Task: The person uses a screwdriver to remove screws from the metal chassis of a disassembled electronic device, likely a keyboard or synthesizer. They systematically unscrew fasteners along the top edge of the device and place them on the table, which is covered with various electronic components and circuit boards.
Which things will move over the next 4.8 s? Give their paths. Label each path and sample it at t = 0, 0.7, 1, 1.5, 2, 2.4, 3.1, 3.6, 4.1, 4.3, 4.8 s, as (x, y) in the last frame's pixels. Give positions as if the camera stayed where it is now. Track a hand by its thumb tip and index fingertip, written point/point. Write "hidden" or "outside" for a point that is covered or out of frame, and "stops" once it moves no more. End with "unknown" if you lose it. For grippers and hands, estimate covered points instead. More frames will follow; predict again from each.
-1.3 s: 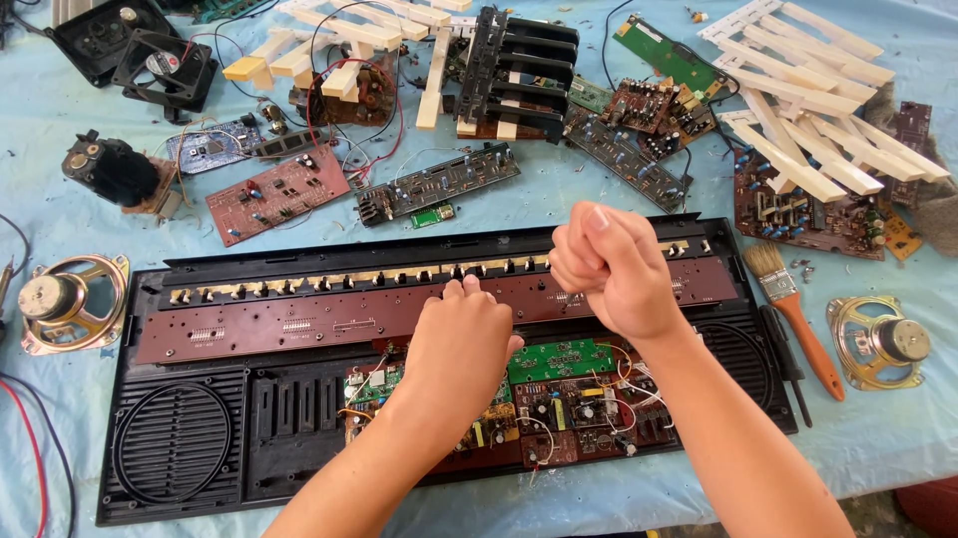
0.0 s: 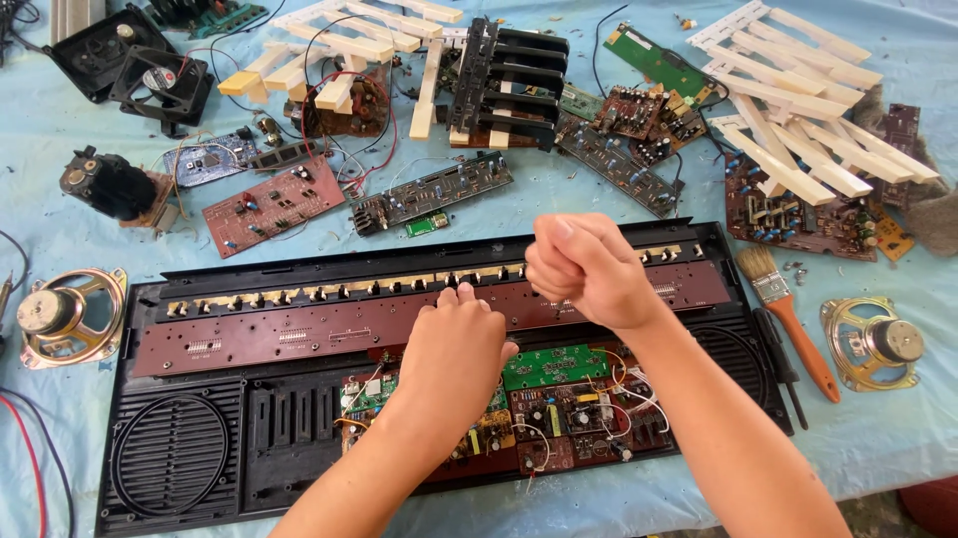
screwdriver: (564, 284) (580, 287) (581, 287) (572, 281) (584, 272) (575, 287) (585, 264) (583, 277) (583, 283) (574, 291) (572, 288)
right hand: (555, 225)/(577, 273) (545, 264)/(570, 283) (553, 253)/(564, 284) (560, 236)/(546, 286) (573, 227)/(581, 272) (561, 249)/(570, 296) (597, 223)/(581, 265) (592, 233)/(568, 273) (586, 234)/(567, 280) (580, 252)/(554, 291) (570, 248)/(561, 293)

